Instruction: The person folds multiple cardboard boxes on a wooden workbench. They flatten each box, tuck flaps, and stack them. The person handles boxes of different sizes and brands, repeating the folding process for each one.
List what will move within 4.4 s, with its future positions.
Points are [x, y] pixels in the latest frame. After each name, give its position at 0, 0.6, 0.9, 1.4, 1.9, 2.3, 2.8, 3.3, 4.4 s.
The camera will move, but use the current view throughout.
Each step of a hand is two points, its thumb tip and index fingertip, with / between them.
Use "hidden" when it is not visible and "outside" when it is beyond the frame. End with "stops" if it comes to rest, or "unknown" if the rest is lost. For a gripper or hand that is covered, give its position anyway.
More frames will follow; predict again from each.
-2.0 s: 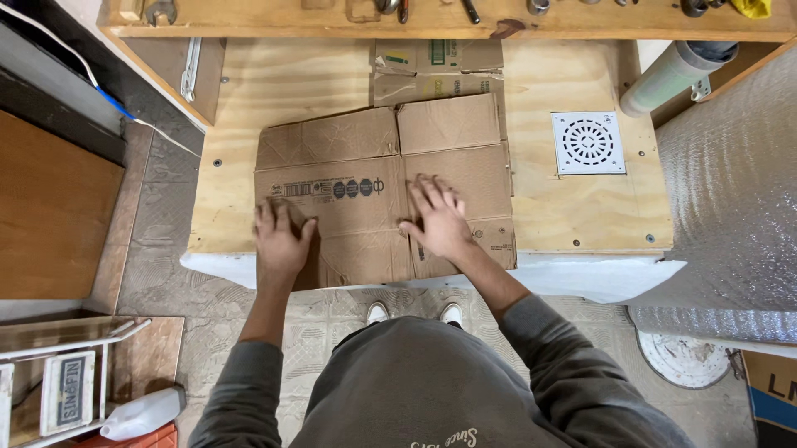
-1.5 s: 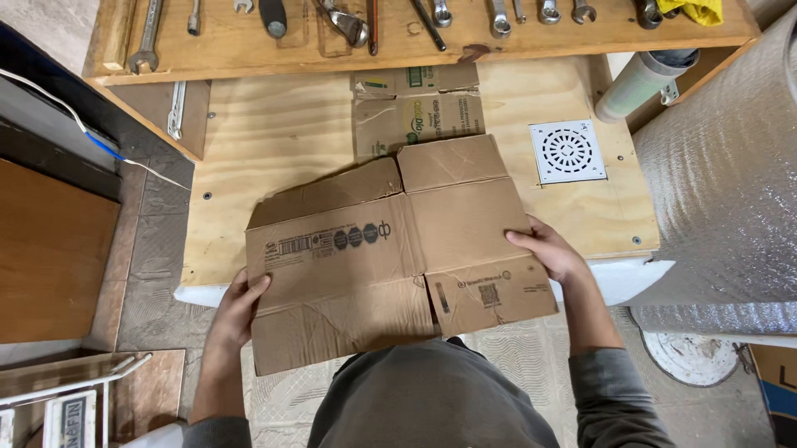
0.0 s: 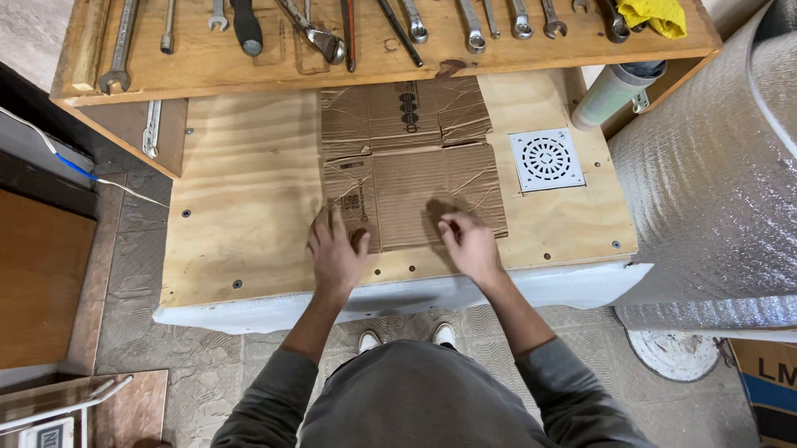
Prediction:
left hand: [364, 237]/[338, 212] [404, 228]/[397, 197] [403, 225]/[395, 195] [403, 227]/[395, 197] [403, 227]/[394, 199] [367, 223]/[354, 198] [306, 248]/[285, 231] stops
right hand: [442, 230]/[442, 223] [407, 226]/[417, 191] [407, 226]/[417, 189] [407, 226]/[416, 190] [407, 226]/[416, 190] [441, 216]/[457, 182] [514, 231]/[534, 215] stops

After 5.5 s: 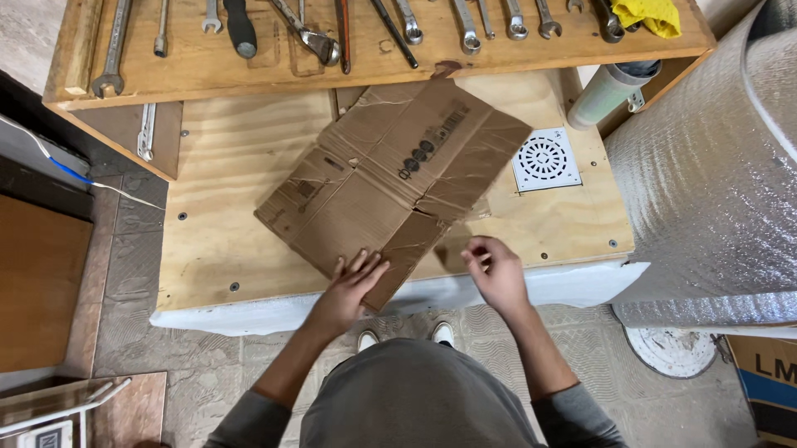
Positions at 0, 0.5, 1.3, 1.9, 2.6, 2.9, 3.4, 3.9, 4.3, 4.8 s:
brown cardboard box with black print: [392, 187] [392, 192] [418, 228] [421, 220] [438, 205] [427, 198] [419, 211] stops
left hand: [363, 298]/[387, 258] [347, 344]/[352, 278] [354, 257]/[330, 229] [376, 273]/[363, 220] [359, 200]/[354, 192] [346, 174]/[334, 181] [323, 182]/[320, 202] [324, 174]/[310, 146] [337, 175]/[304, 133] [340, 174]/[316, 168]
right hand: [464, 255]/[467, 247] [458, 258]/[451, 225] [438, 238]/[446, 226] [420, 247]/[425, 222] [385, 260]/[392, 222] [387, 258]/[406, 235] [429, 270]/[455, 261] [476, 224]/[497, 202] [509, 221]/[581, 192] [521, 224]/[586, 205]

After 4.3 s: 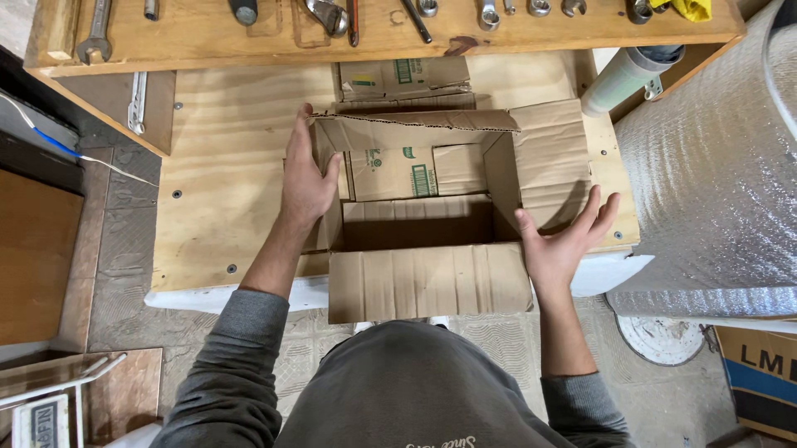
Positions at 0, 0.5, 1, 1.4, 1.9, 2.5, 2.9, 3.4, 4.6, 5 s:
brown cardboard box with black print: [426, 199] [427, 196] [427, 187] [427, 183] [428, 180] [424, 180] stops
left hand: [339, 157]/[305, 111] [342, 157]/[318, 149] [332, 104]/[324, 113] [335, 103]/[326, 120] [338, 104]/[331, 123] [335, 102]/[323, 124] [329, 96]/[312, 115] [318, 86]/[308, 93] [344, 80]/[335, 92] [330, 102]/[337, 116]
right hand: [516, 212]/[593, 184] [528, 215]/[596, 197] [524, 231]/[552, 205] [551, 267]/[514, 219] [475, 231]/[515, 204] [464, 247]/[484, 205] stops

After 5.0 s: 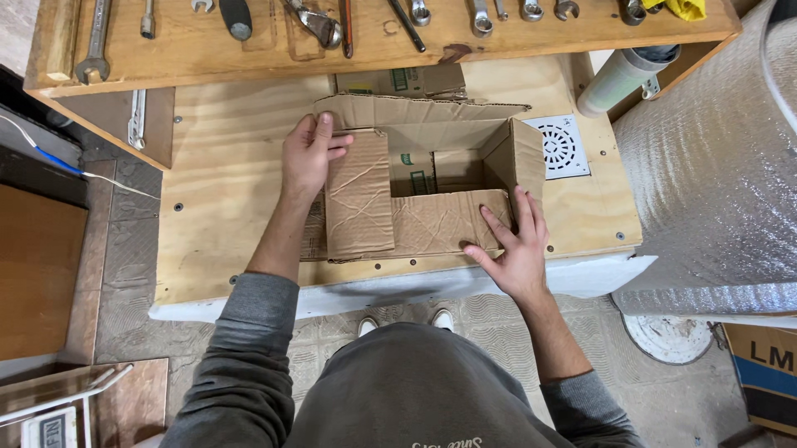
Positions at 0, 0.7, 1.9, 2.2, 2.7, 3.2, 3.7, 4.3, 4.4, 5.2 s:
brown cardboard box with black print: [417, 189] [423, 191] [430, 191] [444, 204] [432, 210] [450, 218] [452, 224] [454, 226] [455, 228] [445, 220]
left hand: [326, 114]/[334, 127] [321, 127]/[335, 124] [368, 182]/[358, 157] [384, 203]/[364, 179] [469, 205]/[488, 165] [517, 180]/[527, 186] [513, 165]/[531, 171] [510, 168]/[517, 175] [510, 177]/[516, 179] [416, 241]/[402, 203]
right hand: [462, 249]/[479, 210] [462, 249]/[479, 211] [530, 223]/[598, 210] [568, 204]/[650, 188] [530, 215]/[524, 208] [476, 242]/[486, 232] [460, 236]/[483, 216] [477, 240]/[507, 234] [474, 234]/[498, 222] [489, 195]/[520, 151]

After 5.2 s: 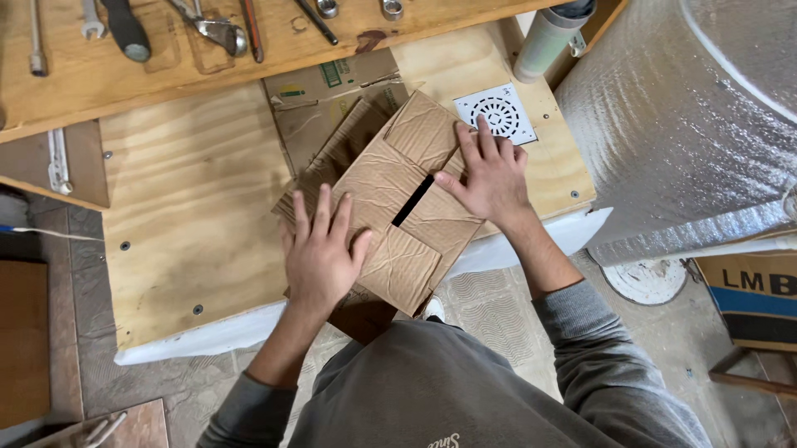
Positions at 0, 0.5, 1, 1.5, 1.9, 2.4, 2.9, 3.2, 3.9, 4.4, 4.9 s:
brown cardboard box with black print: [398, 209] [392, 235] [363, 165] [369, 178] [368, 181] [387, 191] [385, 188] [357, 183] [352, 190] [346, 191] [345, 195]
left hand: [370, 235]/[348, 200] [314, 253]/[266, 233] [304, 280]/[247, 243] [283, 245]/[248, 224] [289, 248]/[264, 232] [300, 280]/[265, 249] [308, 287]/[259, 246] [321, 272]/[286, 254] [356, 333]/[353, 311] [312, 282]/[299, 276] [292, 302]/[289, 269]
right hand: [435, 176]/[457, 127] [459, 202]/[472, 175] [442, 242]/[467, 214] [482, 189]/[481, 156] [455, 201]/[469, 169] [477, 230]/[488, 182] [460, 254]/[477, 203] [442, 242]/[454, 213] [468, 165]/[467, 132] [380, 174]/[396, 106] [463, 118]/[457, 57]

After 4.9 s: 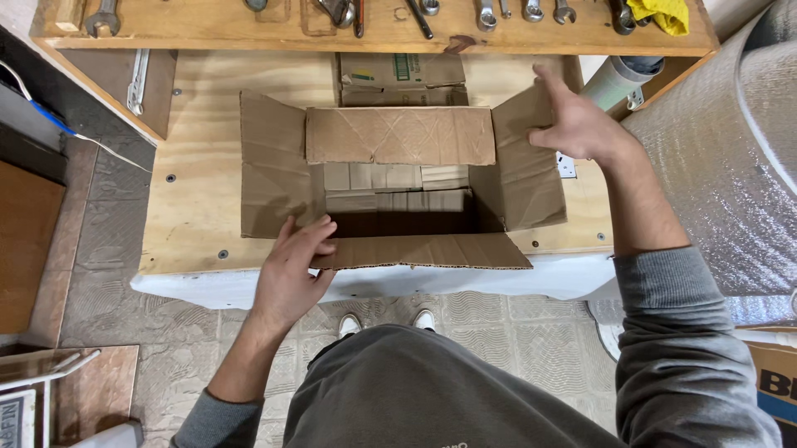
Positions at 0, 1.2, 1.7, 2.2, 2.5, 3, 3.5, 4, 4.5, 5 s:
brown cardboard box with black print: [401, 178] [403, 176] [407, 177] [406, 178] [414, 177] [412, 181] [414, 182] [414, 179] [417, 178] [428, 192]
left hand: [329, 263]/[339, 229] [354, 238]/[337, 224] [339, 219]/[298, 198] [330, 223]/[247, 216] [350, 225]/[328, 213] [387, 246]/[383, 218] [387, 243]/[383, 217] [390, 240]/[386, 214] [471, 168]/[475, 154] [523, 202]/[565, 183]
right hand: [526, 135]/[533, 79] [486, 89]/[482, 106] [486, 98]/[483, 115] [487, 98]/[487, 117] [488, 99]/[488, 119] [490, 100]/[491, 121] [501, 123]/[485, 116] [414, 250]/[416, 187] [408, 255]/[420, 208] [415, 261]/[421, 204]

